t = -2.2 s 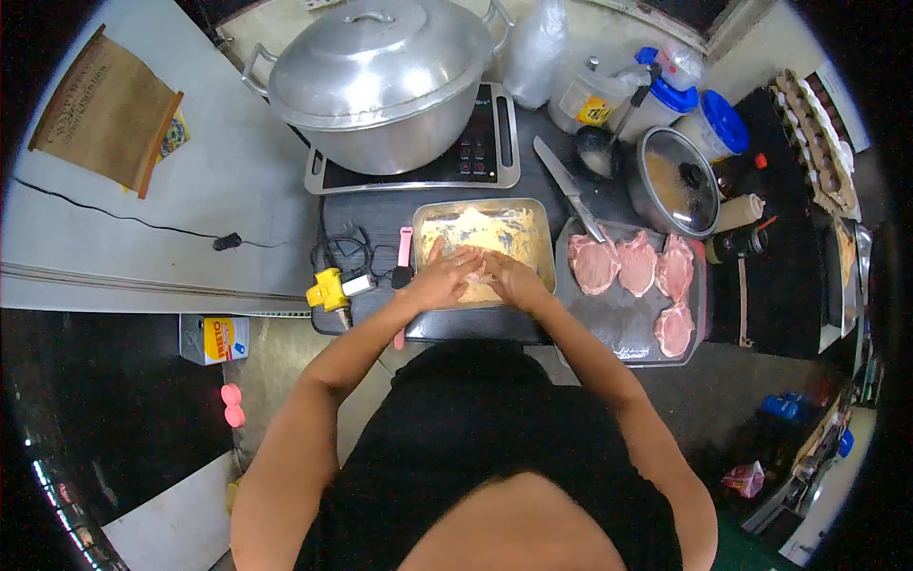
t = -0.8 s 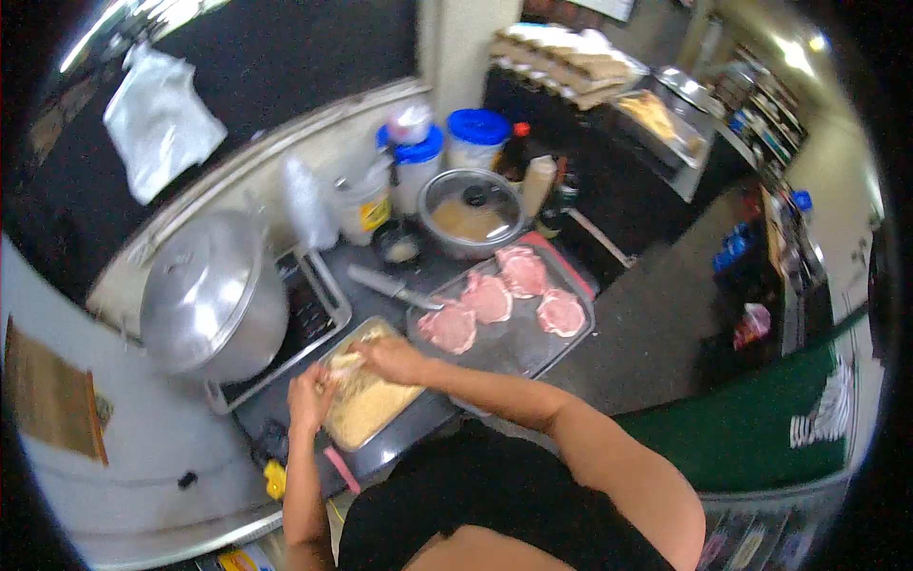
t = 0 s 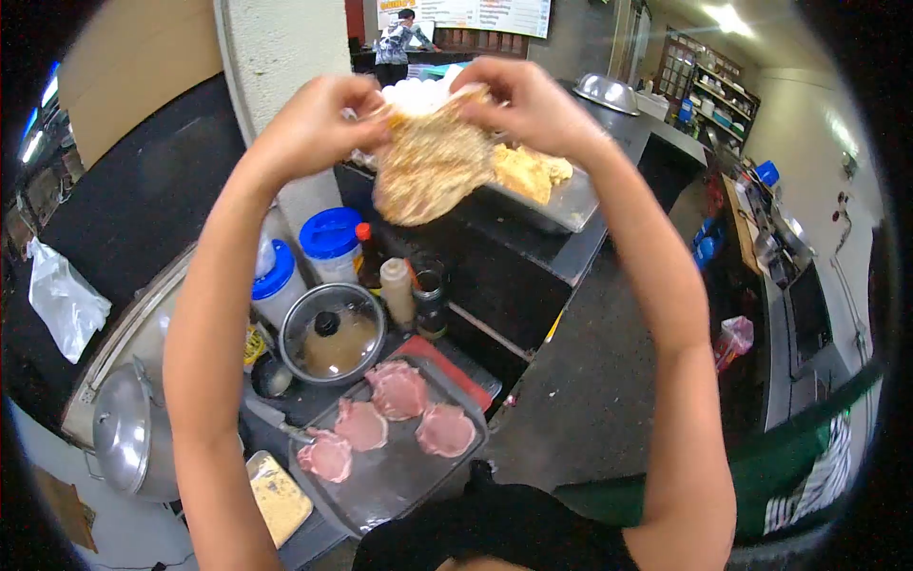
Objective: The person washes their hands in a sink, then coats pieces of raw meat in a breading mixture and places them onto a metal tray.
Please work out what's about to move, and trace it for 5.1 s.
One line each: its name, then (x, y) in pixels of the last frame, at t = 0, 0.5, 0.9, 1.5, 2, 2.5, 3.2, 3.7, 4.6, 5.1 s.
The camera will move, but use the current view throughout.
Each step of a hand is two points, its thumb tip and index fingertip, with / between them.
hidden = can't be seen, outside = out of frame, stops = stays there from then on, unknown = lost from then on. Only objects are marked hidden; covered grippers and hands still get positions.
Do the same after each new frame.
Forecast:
large breaded pork chop: (431, 164) (575, 142) (543, 152) (531, 155) (531, 155) hidden hidden hidden hidden hidden
pork chop: (361, 424) (361, 424) (361, 424) (361, 424) (361, 424) (372, 421) (267, 470) (266, 509) stops
left hand: (387, 135)/(378, 127) (559, 122)/(551, 119) (500, 117)/(488, 118) (322, 394)/(320, 389) (332, 448)/(329, 425) (301, 519)/(292, 505) (264, 508)/(245, 498) (266, 533)/(264, 522) (249, 515)/(245, 505) (263, 522)/(256, 508)
right hand: (461, 113)/(456, 98) (582, 111)/(578, 104) (551, 117)/(547, 108) (513, 174)/(495, 162) (381, 415)/(379, 406) (354, 416)/(352, 394) (266, 464)/(257, 449) (279, 525)/(270, 521) (262, 504)/(262, 494) (273, 507)/(260, 492)

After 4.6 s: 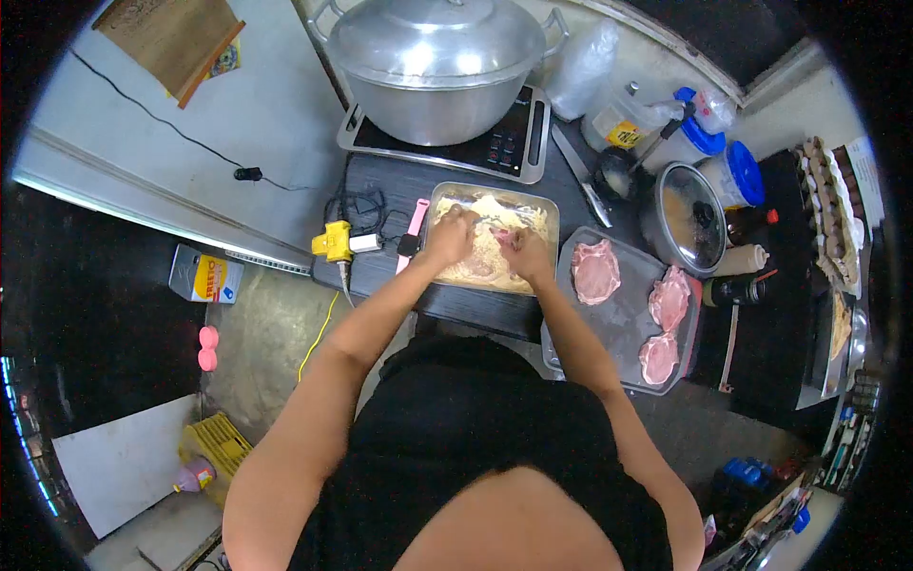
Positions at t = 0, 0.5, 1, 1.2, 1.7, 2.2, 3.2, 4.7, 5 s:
left hand: (471, 234)/(474, 221) (478, 255)/(482, 235) (474, 244)/(478, 229) (475, 250)/(473, 243) (470, 257)/(470, 253) (470, 255)/(479, 244) (442, 240)/(459, 231) (437, 234)/(450, 219) (442, 239)/(456, 229)
right hand: (503, 243)/(512, 235) (502, 253)/(508, 229) (505, 243)/(508, 227) (506, 254)/(504, 241) (497, 262)/(499, 250) (514, 233)/(520, 226) (487, 263)/(487, 255) (498, 254)/(495, 244) (493, 266)/(488, 259)

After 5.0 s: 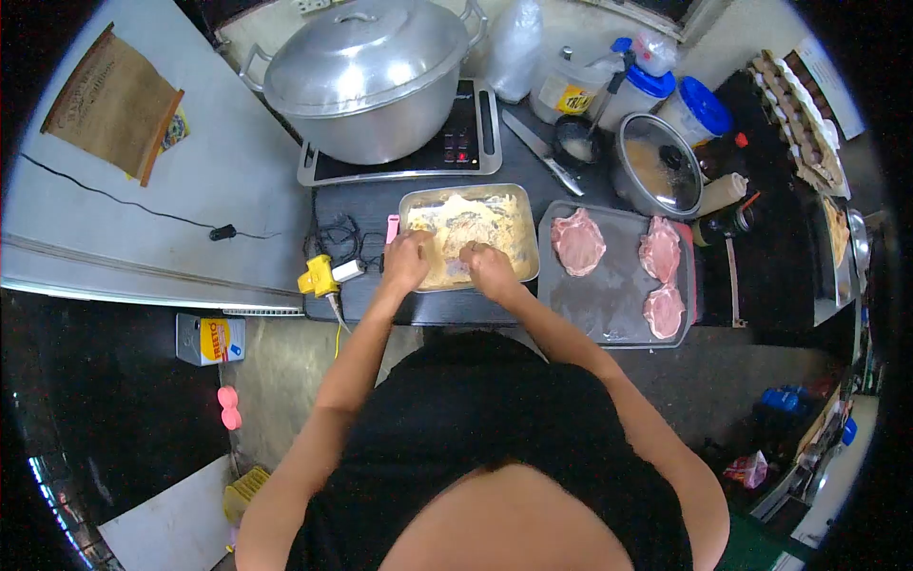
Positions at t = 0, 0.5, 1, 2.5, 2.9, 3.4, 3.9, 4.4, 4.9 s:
pork chop: (461, 254) (462, 231) (495, 214) (621, 280) stops
pork chop: (578, 243) (578, 243) (578, 243) (593, 222) (487, 224) (466, 235) (469, 224) (464, 231) (470, 248)
left hand: (418, 249)/(429, 236) (412, 232)/(421, 217) (427, 217)/(435, 205) (588, 231)/(580, 216) (489, 230)/(493, 214) (465, 276)/(474, 261) (452, 223)/(452, 211) (449, 212)/(455, 203) (465, 267)/(459, 249)
right hand: (473, 263)/(467, 257) (478, 232)/(473, 209) (517, 221)/(523, 195) (641, 266)/(650, 251) (640, 257)/(647, 243) (486, 265)/(474, 250) (490, 218)/(485, 206) (475, 237)/(481, 210) (483, 265)/(477, 251)

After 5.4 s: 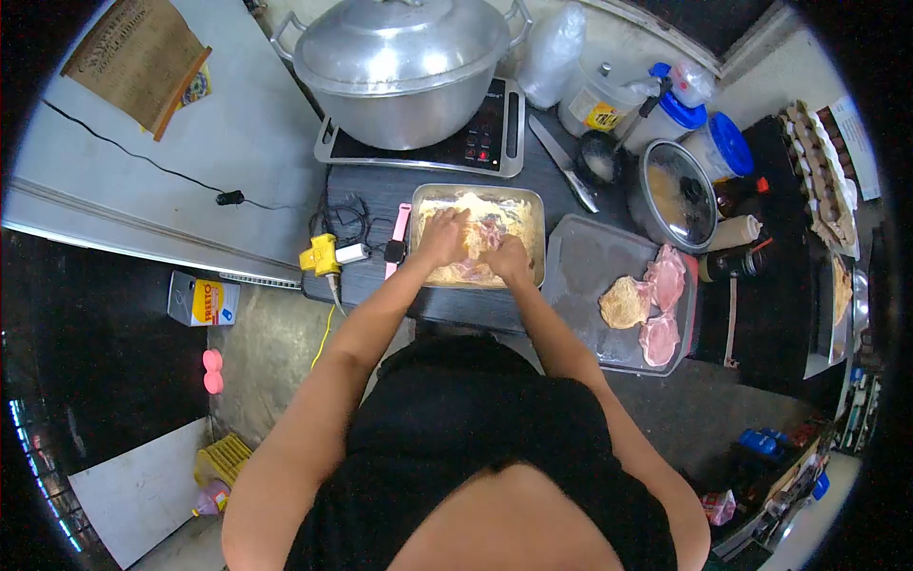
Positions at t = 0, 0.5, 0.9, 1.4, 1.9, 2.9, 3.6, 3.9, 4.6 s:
pork chop: (478, 246) (474, 240) (468, 258) (474, 244) (471, 244) (478, 249) (485, 256) (491, 241) (492, 230)
left hand: (462, 248)/(465, 222) (457, 244)/(464, 234) (454, 248)/(460, 236) (454, 238)/(457, 216) (450, 253)/(463, 237) (458, 264)/(478, 250) (471, 250)/(481, 239) (472, 241)/(482, 221) (477, 226)/(477, 198)
right hand: (479, 254)/(497, 242) (493, 251)/(493, 236) (488, 256)/(485, 239) (484, 246)/(499, 227) (488, 258)/(477, 245) (486, 253)/(503, 239) (502, 249)/(498, 241) (503, 232)/(502, 225) (501, 228)/(499, 217)

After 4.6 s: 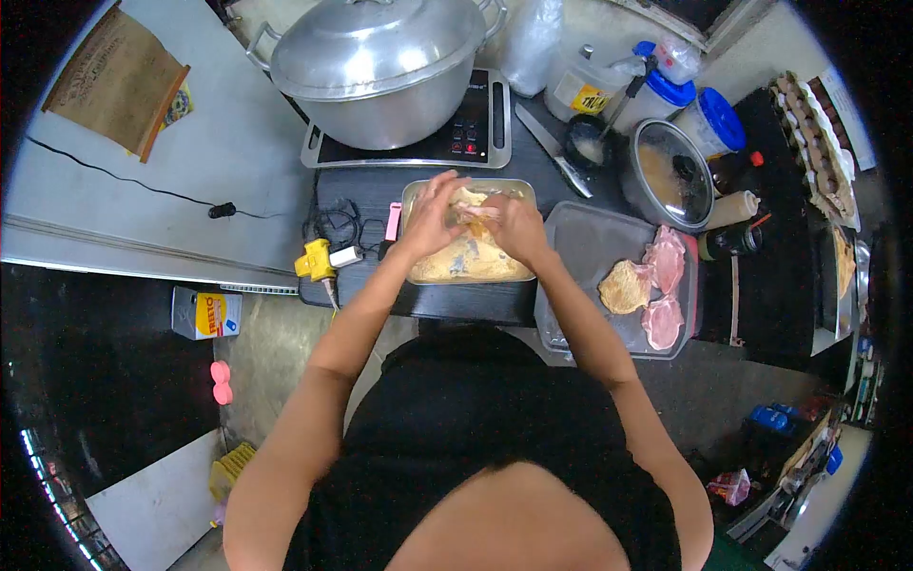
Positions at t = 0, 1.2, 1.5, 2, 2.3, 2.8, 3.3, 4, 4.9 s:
pork chop: (478, 224) (627, 275) (626, 286) stops
metal tray of breading mix: (469, 231) (469, 231) (469, 231) (469, 230) (460, 225) (482, 213) (495, 217) (496, 219) (468, 245)
left hand: (467, 220)/(465, 192) (478, 223)/(488, 189) (463, 231)/(469, 203) (415, 228)/(413, 214) (404, 237)/(389, 223) (411, 224)/(402, 210) (424, 236)/(423, 226) (429, 245)/(432, 237) (410, 253)/(405, 239)
right hand: (491, 220)/(488, 209) (640, 272)/(645, 259) (648, 280)/(652, 273) (532, 230)/(544, 221) (526, 222)/(537, 212) (591, 201)/(586, 204) (622, 188)/(588, 188) (615, 166)/(619, 165) (645, 254)/(658, 251)

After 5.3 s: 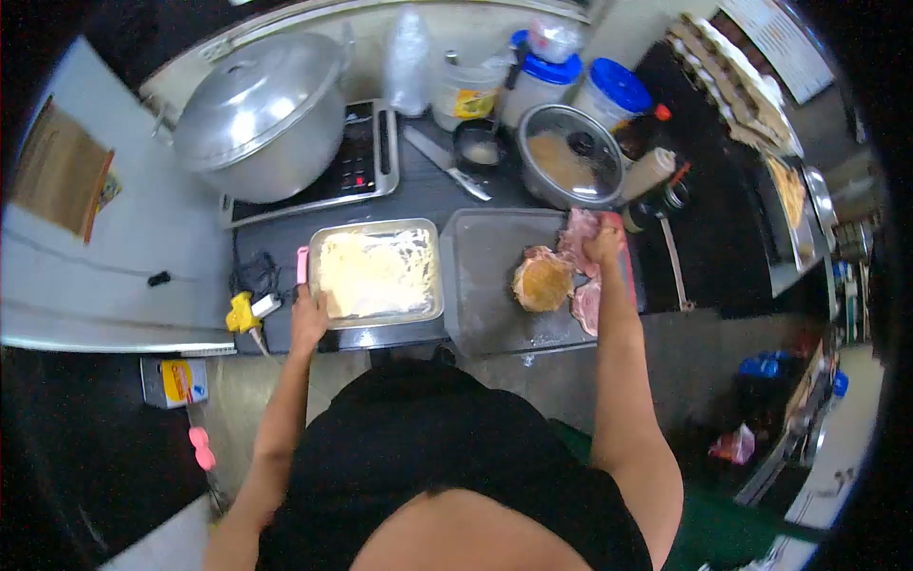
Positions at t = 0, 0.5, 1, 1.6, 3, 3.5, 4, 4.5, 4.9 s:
pork chop: (581, 240) (582, 251) (354, 284) (333, 266) (325, 257) (343, 281) (351, 282) (345, 286) (372, 275)
left hand: (321, 294)/(312, 286) (302, 292)/(297, 277) (283, 285)/(284, 272) (348, 297)/(338, 276) (309, 307)/(313, 300) (332, 301)/(331, 288) (349, 298)/(359, 271) (335, 286)/(343, 270) (339, 276)/(334, 260)
right hand: (585, 237)/(601, 219) (609, 251)/(606, 235) (363, 273)/(352, 264) (339, 272)/(328, 257) (335, 252)/(321, 243) (357, 314)/(342, 301) (368, 309)/(354, 303) (352, 274)/(344, 267) (396, 269)/(406, 262)

